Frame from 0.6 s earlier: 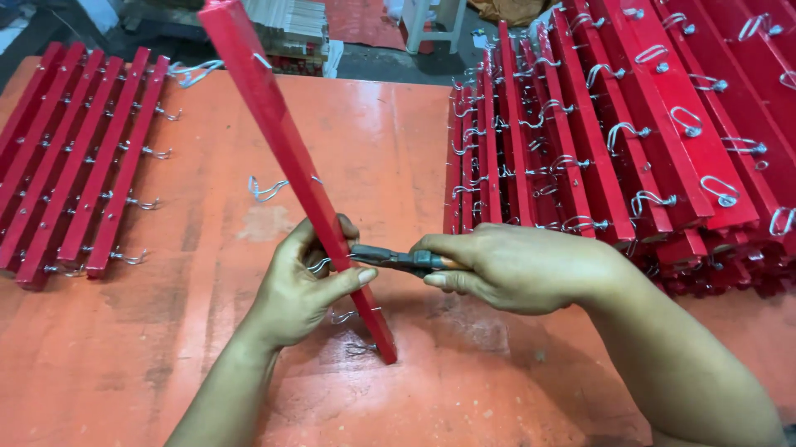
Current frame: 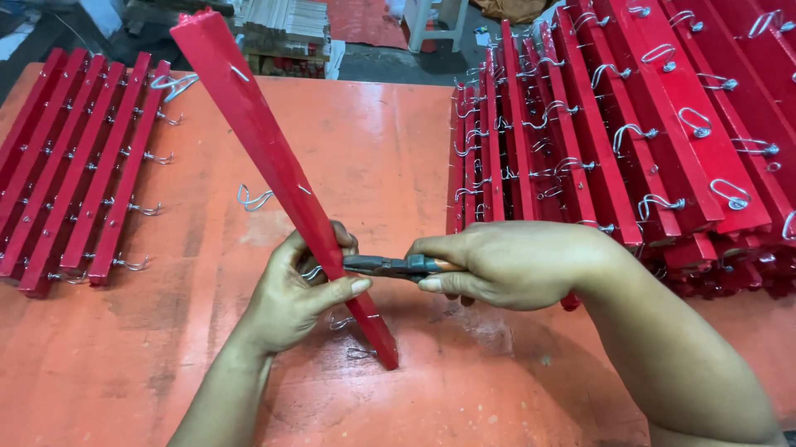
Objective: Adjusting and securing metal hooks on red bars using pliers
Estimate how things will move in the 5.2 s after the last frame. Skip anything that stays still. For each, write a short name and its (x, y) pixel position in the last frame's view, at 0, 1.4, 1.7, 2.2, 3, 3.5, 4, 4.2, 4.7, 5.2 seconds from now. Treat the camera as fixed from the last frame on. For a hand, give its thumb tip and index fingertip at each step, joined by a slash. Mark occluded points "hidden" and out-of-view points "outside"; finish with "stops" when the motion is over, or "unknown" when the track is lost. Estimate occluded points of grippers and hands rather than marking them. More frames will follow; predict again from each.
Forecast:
red bar with metal hooks: (307, 216) (360, 253) (380, 237) (393, 249) (376, 302) (365, 302) (355, 305) (348, 305) (344, 319) (344, 326)
pliers with blue and orange handles: (405, 267) (404, 242) (408, 207) (421, 247) (392, 273) (379, 277) (373, 275) (390, 268) (404, 288) (403, 295)
left hand: (367, 284)/(348, 240) (356, 240)/(345, 228) (355, 250)/(354, 254) (370, 292)/(359, 273) (340, 273)/(338, 249) (279, 201)/(350, 213) (320, 214)/(339, 215) (323, 222)/(336, 218) (336, 235)/(349, 216) (342, 251)/(352, 223)
right hand: (429, 281)/(429, 285) (379, 303)/(378, 239) (389, 262)/(375, 267) (412, 198)/(395, 228) (364, 295)/(377, 292) (356, 301)/(365, 296) (360, 316)/(366, 303) (386, 292)/(388, 292) (413, 291)/(400, 297) (413, 301)/(397, 307)

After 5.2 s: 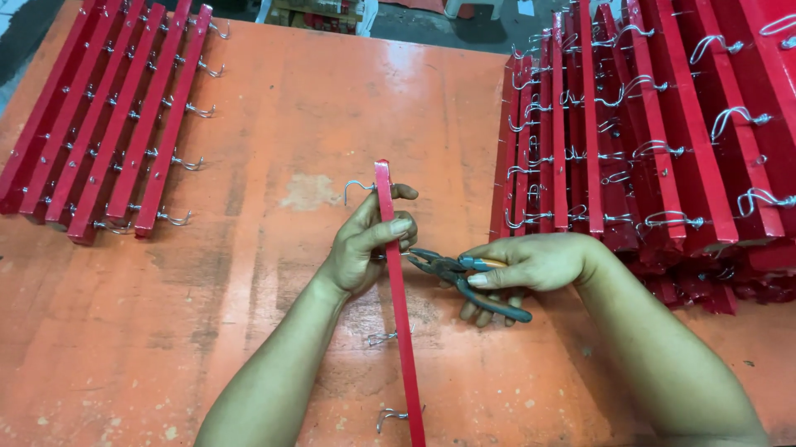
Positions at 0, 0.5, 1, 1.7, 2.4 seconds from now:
pliers with blue and orange handles: (458, 274) (454, 274) (420, 299) (428, 257) (423, 260)
left hand: (404, 224)/(411, 194) (401, 223)/(407, 198) (384, 210)/(391, 200) (362, 194)/(345, 162) (359, 190)/(357, 180)
right hand: (471, 281)/(448, 286) (457, 273)/(451, 289) (432, 275)/(430, 334) (403, 297)/(406, 262) (406, 302)/(405, 267)

